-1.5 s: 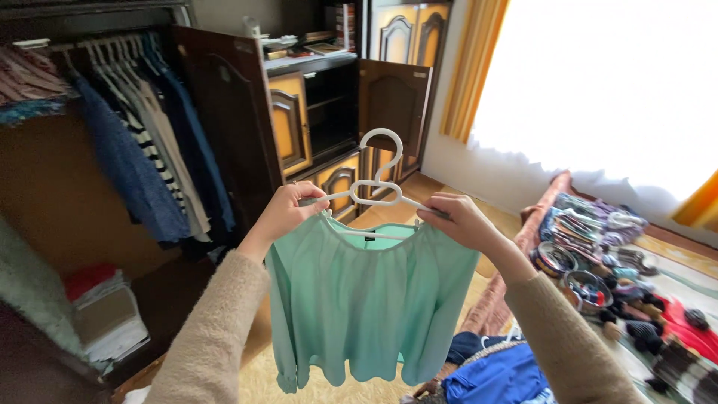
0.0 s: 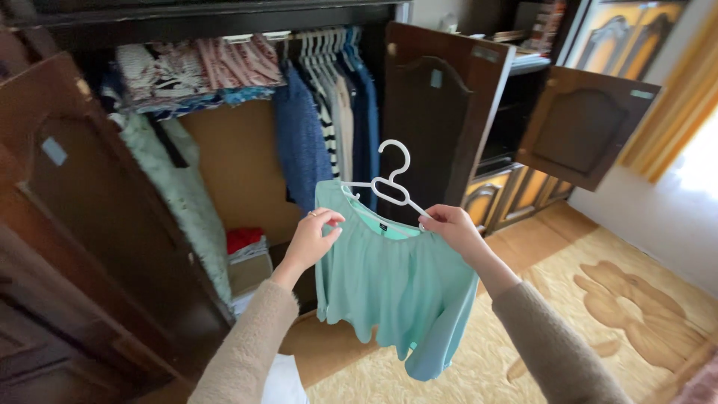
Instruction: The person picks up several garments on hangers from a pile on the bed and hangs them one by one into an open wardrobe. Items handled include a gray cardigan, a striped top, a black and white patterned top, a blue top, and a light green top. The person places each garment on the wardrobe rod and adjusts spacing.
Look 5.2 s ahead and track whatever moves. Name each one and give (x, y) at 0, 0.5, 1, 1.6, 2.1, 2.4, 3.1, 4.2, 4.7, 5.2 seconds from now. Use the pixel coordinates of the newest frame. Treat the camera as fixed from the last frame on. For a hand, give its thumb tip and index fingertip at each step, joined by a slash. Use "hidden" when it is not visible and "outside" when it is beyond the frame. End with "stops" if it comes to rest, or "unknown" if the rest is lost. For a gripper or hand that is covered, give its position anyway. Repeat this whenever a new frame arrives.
light green blouse on white hanger: (390, 281) (365, 254) (344, 214) (328, 196) (314, 187) (310, 184) (309, 169) (301, 167) (293, 154) (293, 154)
left hand: (340, 232)/(344, 225) (316, 219)/(321, 211) (311, 176)/(314, 172) (305, 157)/(307, 154) (304, 138)/(307, 138) (300, 137)/(302, 137) (289, 127)/(291, 127) (296, 135)/(298, 136) (305, 140)/(307, 140) (320, 158)/(324, 156)
right hand: (422, 223)/(421, 224) (373, 191)/(371, 193) (344, 161)/(340, 158) (324, 148)/(322, 143) (313, 131)/(313, 129) (312, 122)/(311, 118) (303, 92)/(306, 90) (301, 101)/(303, 94) (308, 109)/(306, 102) (324, 140)/(320, 135)

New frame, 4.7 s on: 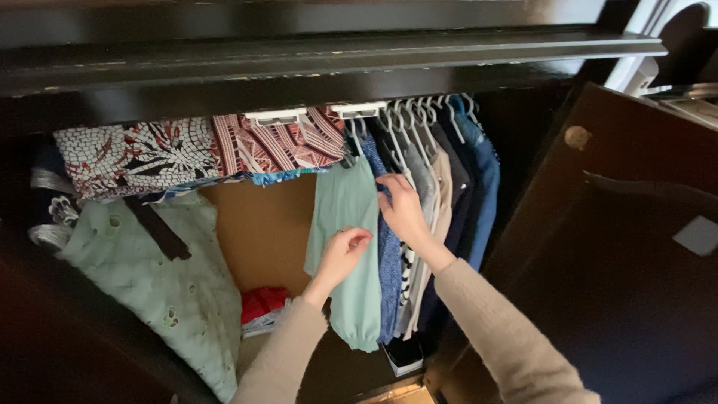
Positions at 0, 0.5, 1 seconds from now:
left hand: (368, 239)/(371, 236) (396, 286)/(403, 283) (421, 365)/(427, 360)
right hand: (380, 192)/(377, 180) (407, 260)/(402, 252) (444, 335)/(436, 329)

